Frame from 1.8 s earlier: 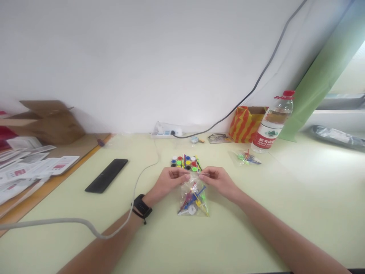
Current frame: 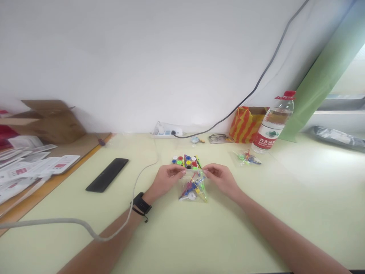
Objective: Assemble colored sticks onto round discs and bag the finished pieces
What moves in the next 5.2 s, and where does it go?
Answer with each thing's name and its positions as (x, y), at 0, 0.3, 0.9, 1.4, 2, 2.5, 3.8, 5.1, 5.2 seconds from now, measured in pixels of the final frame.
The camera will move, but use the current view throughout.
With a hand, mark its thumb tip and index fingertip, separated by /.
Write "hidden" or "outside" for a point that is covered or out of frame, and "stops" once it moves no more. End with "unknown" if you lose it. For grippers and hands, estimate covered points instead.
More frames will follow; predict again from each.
clear bag of assembled pieces: (193, 187) (193, 186) (192, 189) (192, 196) (196, 207) (203, 200) (266, 180) (273, 177) (273, 177)
black stick: (198, 163) (198, 163) (198, 163) (198, 163) (198, 163) (198, 163) (198, 163) (208, 175) (209, 176)
green disc: (195, 169) (195, 169) (195, 169) (195, 169) (195, 169) (195, 169) (195, 169) (200, 174) (200, 175)
left hand: (187, 173)/(187, 170) (185, 171)/(187, 168) (189, 174)/(191, 174) (193, 180)/(194, 181) (198, 188)/(197, 192) (196, 186)/(187, 191) (194, 185)/(195, 185) (217, 181)/(214, 164) (208, 172)/(206, 160)
right hand: (203, 171)/(202, 172) (205, 171)/(202, 171) (203, 175)/(201, 175) (201, 179)/(205, 187) (199, 190)/(208, 198) (207, 184)/(212, 188) (250, 188)/(242, 189) (220, 173)/(213, 165) (218, 173)/(210, 165)

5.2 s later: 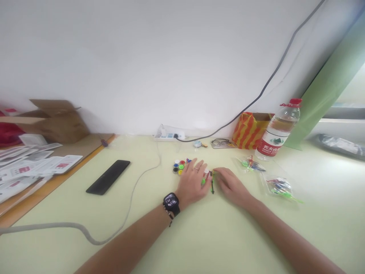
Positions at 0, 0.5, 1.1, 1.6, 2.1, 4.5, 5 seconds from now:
black stick: (212, 183) (216, 179) (220, 169) (211, 177) (201, 184) (210, 194) (210, 194)
blue stick: hidden (213, 179) (216, 175) (218, 174) (222, 174) stops
blue disc: (193, 163) (204, 166) stops
left hand: (211, 179)/(209, 166) (201, 176)/(207, 169) (198, 172)/(202, 168) (213, 198)/(208, 190) (206, 190)/(204, 183) (210, 200)/(204, 196) (210, 200)/(205, 197)
right hand: (221, 180)/(213, 171) (223, 178)/(218, 177) (227, 172)/(225, 174) (217, 178)/(214, 180) (212, 187)/(206, 187) unknown

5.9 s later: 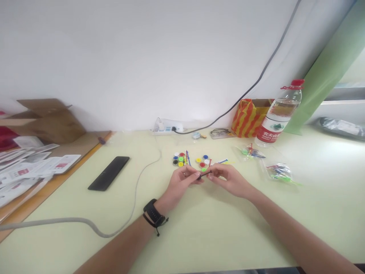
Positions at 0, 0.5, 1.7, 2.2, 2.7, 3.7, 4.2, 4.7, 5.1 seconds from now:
black disc: (199, 177) (201, 177) (202, 173) (200, 171) (200, 171) (200, 172) (202, 173) (201, 172) (200, 170)
left hand: (201, 174)/(199, 177) (201, 174)/(203, 174) (201, 175)/(200, 169) (199, 173)/(198, 166) (199, 173)/(198, 167) (200, 172)/(199, 167) (202, 174)/(201, 169) (201, 172)/(200, 168) (199, 171)/(198, 168)
right hand: (210, 177)/(205, 175) (209, 173)/(209, 175) (207, 177)/(208, 171) (207, 176)/(212, 154) (210, 172)/(220, 188) (210, 170)/(220, 187) (206, 178)/(204, 172) (208, 177)/(213, 153) (211, 169)/(217, 186)

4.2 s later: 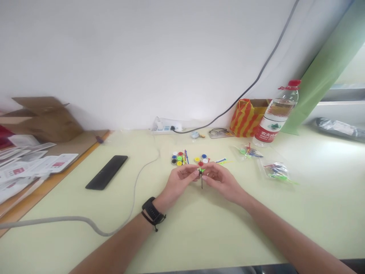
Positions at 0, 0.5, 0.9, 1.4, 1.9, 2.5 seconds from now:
right hand: (204, 177)/(202, 171) (206, 176)/(211, 152) (209, 168)/(215, 185) (210, 167)/(216, 181) (204, 178)/(202, 167) (206, 174)/(209, 175)

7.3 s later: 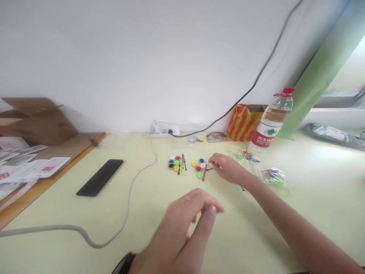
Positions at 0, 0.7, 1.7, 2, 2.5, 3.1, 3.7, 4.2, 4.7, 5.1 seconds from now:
white disc: (202, 165) (208, 169) (198, 176) (197, 174) (198, 176) (200, 177) (199, 171) (198, 172) (200, 175) (196, 169)
white stick: hidden hidden (195, 173) (193, 175) (194, 177) (196, 179) (202, 176) (199, 173) (202, 171) (198, 169)
red stick: (205, 172) (207, 175) hidden hidden hidden (214, 188) stops
left hand: (203, 219)/(210, 207) (202, 186)/(203, 173) (205, 181)/(205, 177) (202, 178)/(202, 172) (202, 179)/(202, 173) (203, 181)/(203, 179) (201, 176)/(198, 170) (199, 175)/(197, 170) (201, 177)/(200, 171) (196, 170)/(196, 165)
right hand: (216, 163)/(210, 167) (219, 168)/(216, 172) (205, 178)/(204, 180) (204, 177)/(206, 178) (204, 175)/(210, 186) (204, 175)/(208, 182) (208, 168)/(206, 170) (210, 167)/(218, 188) (203, 174)/(204, 174) (205, 172)/(208, 152)

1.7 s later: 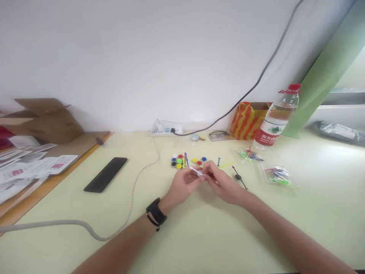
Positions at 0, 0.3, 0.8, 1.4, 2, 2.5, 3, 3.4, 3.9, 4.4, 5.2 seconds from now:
white stick: (196, 171) (195, 173) (196, 175) (198, 177) (203, 174) (201, 171) (203, 169) (200, 167) (201, 168) (200, 175) (200, 172)
left hand: (206, 179)/(207, 174) (204, 175)/(204, 170) (203, 177)/(204, 171) (205, 179)/(205, 177) (202, 174)/(200, 168) (201, 173)/(199, 168) (203, 175)/(202, 169) (197, 168)/(198, 163) (197, 168)/(201, 165) (197, 168)/(199, 170) (198, 169)/(201, 172)
right hand: (206, 176)/(206, 178) (206, 175)/(208, 176) (205, 173)/(211, 184) (206, 173)/(210, 180) (210, 166)/(208, 168) (211, 165)/(219, 186) (204, 172)/(206, 172) (207, 170)/(209, 150) (205, 172)/(201, 163) (207, 176)/(203, 156) (204, 176)/(207, 177)

